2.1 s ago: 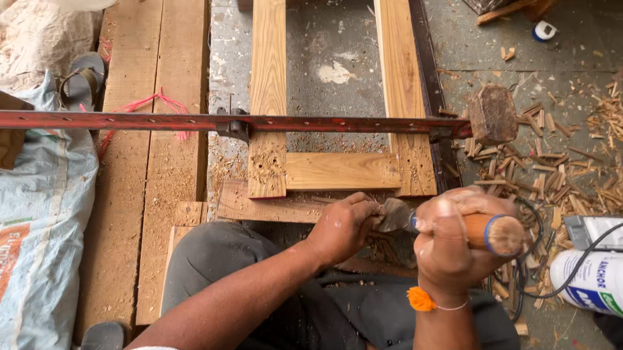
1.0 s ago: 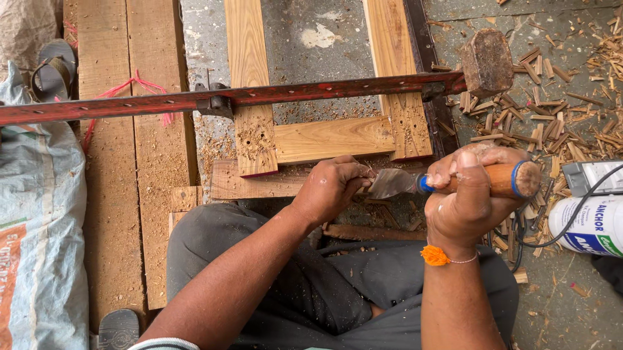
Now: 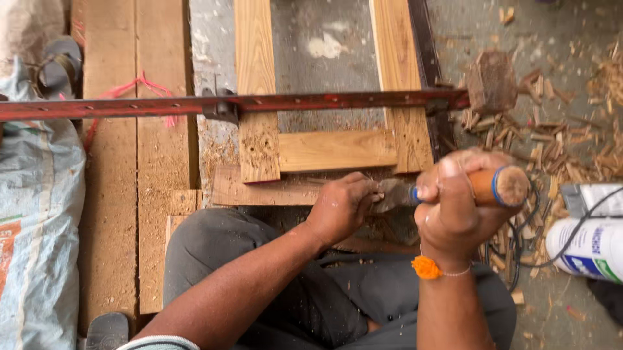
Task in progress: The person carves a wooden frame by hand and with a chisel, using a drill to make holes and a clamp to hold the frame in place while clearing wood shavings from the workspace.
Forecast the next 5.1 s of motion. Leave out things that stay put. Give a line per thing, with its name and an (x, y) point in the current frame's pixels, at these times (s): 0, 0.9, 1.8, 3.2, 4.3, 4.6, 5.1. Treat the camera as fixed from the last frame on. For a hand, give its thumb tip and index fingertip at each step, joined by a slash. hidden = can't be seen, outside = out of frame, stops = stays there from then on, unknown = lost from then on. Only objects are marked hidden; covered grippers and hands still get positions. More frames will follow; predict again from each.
wide chisel with wooden handle and blue rings: (417, 194) (402, 200) (498, 243) (533, 266) (524, 262) stops
small wooden peg: (378, 195) (362, 189) (350, 174) (370, 176) stops
left hand: (374, 195)/(378, 187) (360, 192)/(362, 187) (330, 186)/(338, 173) (479, 209)/(492, 203) (461, 188)/(468, 186) (489, 183)/(481, 185) (487, 188)/(478, 193)
right hand: (457, 164)/(471, 170) (438, 178)/(448, 187) (563, 226)/(544, 237) (595, 256)/(576, 240) (584, 255)/(566, 238) stops

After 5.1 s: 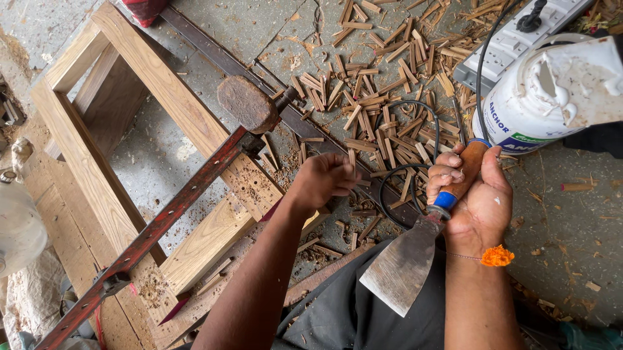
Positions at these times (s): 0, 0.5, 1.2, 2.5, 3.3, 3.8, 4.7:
wide chisel with wooden handle and blue rings: (441, 206) (438, 207) (434, 210) (428, 208) (433, 203) (163, 333) (113, 343)
small wooden peg: (351, 158) (351, 113) (359, 126) (352, 117) (232, 271) (218, 282) (213, 283)
left hand: (350, 164)/(353, 172) (354, 132)/(338, 134) (353, 133)/(359, 140) (341, 130)/(346, 125) (224, 274)/(232, 255) (213, 281)/(214, 275) (214, 287)/(211, 279)
right hand: (502, 145)/(462, 148) (496, 143)/(457, 147) (490, 142)/(449, 147) (474, 142)/(437, 150) (479, 146)/(441, 161) (120, 309)/(166, 282) (73, 319)/(81, 317)

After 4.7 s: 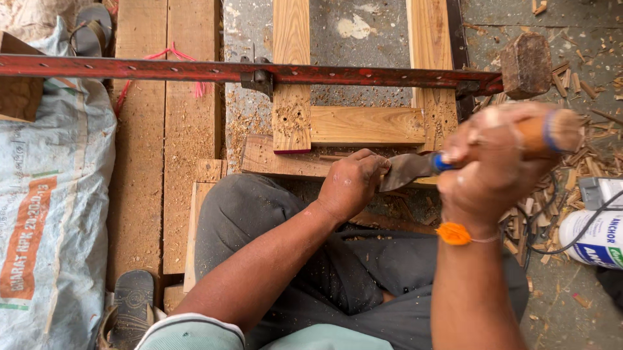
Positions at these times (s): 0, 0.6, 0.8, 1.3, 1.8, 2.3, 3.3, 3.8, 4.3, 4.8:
wide chisel with wooden handle and blue rings: (441, 162) (441, 170) (446, 171) (431, 181) (428, 188) (429, 194) (430, 172) (422, 178) (513, 218) (513, 284)
small wooden peg: (384, 171) (383, 180) (390, 174) (385, 182) (384, 174) (387, 173) (385, 173) (385, 175) (372, 166) (361, 156)
left hand: (379, 173)/(386, 167) (380, 176)/(384, 169) (380, 173)/(385, 167) (384, 178)/(388, 173) (382, 172)/(381, 165) (381, 176)/(384, 166) (383, 175)/(384, 169) (378, 178)/(382, 172) (367, 163)/(371, 155) (375, 169)/(384, 157)
right hand: (499, 129)/(512, 136) (502, 133)/(520, 135) (498, 133)/(514, 138) (483, 136)/(491, 142) (467, 157)/(475, 164) (478, 166)/(485, 169) (487, 130)/(494, 138) (450, 145)/(466, 148) (599, 196)/(595, 202) (588, 279)/(572, 282)

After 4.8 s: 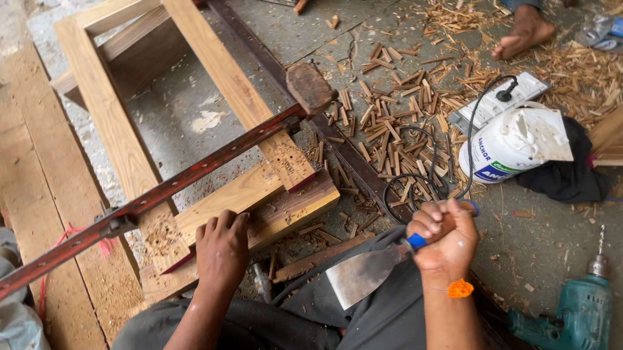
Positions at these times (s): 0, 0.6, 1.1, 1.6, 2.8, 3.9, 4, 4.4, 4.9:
wide chisel with wooden handle and blue rings: (413, 243) (419, 234) (424, 218) (427, 220) (430, 216) (431, 217) (431, 217) (428, 215) (425, 218)
left hand: (244, 230)/(247, 216) (355, 152)/(351, 146) (376, 152)/(368, 150) (366, 134)/(351, 116) (392, 164)/(389, 132) (404, 172)/(403, 149) (399, 169)/(402, 151) (374, 144)/(376, 131) (362, 114)/(332, 93)
right hand: (459, 200)/(452, 210) (453, 185)/(437, 198) (452, 174)/(435, 188) (454, 177)/(436, 190) stops

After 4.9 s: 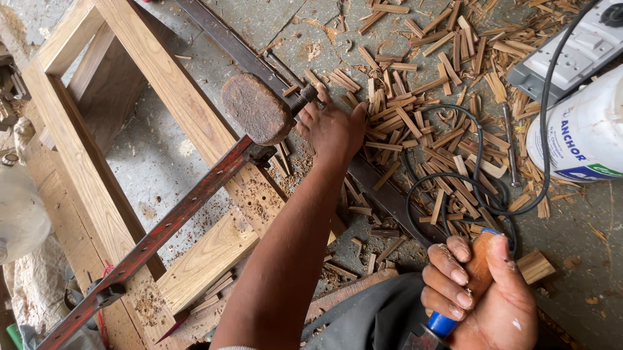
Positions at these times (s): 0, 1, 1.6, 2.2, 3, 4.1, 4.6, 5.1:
wide chisel with wooden handle and blue rings: (440, 325) (442, 335) (436, 329) (417, 332) (420, 298) (417, 311) outside outside
long thin wooden stick: hidden hidden hidden (285, 276) outside outside (281, 349) (366, 264)
left hand: (361, 109)/(314, 89) (307, 120)/(274, 144) (313, 168)/(310, 166) (254, 282)/(267, 274) outside (218, 346)/(225, 343) (280, 344)/(284, 322) (366, 259)/(363, 237)
right hand: (507, 238)/(470, 259) (507, 244)/(468, 266) (497, 243)/(462, 264) (477, 252)/(444, 270) (462, 232)/(439, 256) (458, 247)/(436, 268) (489, 282)/(427, 300) (479, 297)/(415, 314)

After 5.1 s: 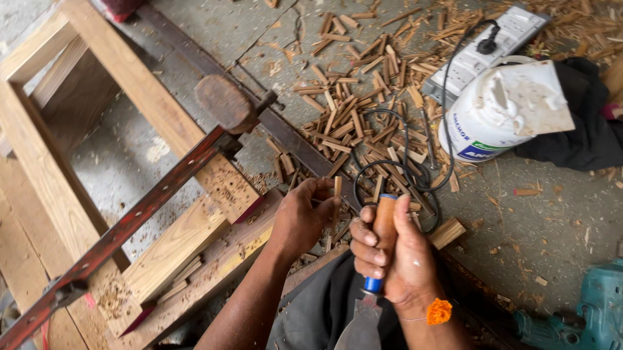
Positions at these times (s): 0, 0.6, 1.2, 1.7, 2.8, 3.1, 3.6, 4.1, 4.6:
wide chisel with wooden handle and blue rings: (372, 287) (391, 266) (402, 262) (400, 261) (386, 255) (378, 252) stops
left hand: (336, 199)/(333, 187) (393, 184)/(394, 152) (393, 156)/(388, 144) (403, 181)/(406, 161) (368, 140)/(347, 111) (339, 126)/(328, 97) (325, 134)/(316, 120) (325, 129)/(316, 127) (342, 134)/(333, 136)
right hand: (411, 197)/(372, 220) (412, 185)/(377, 207) (425, 183)/(391, 203) (424, 182)/(390, 203) (418, 179)/(382, 202) (411, 180)/(376, 202) stops

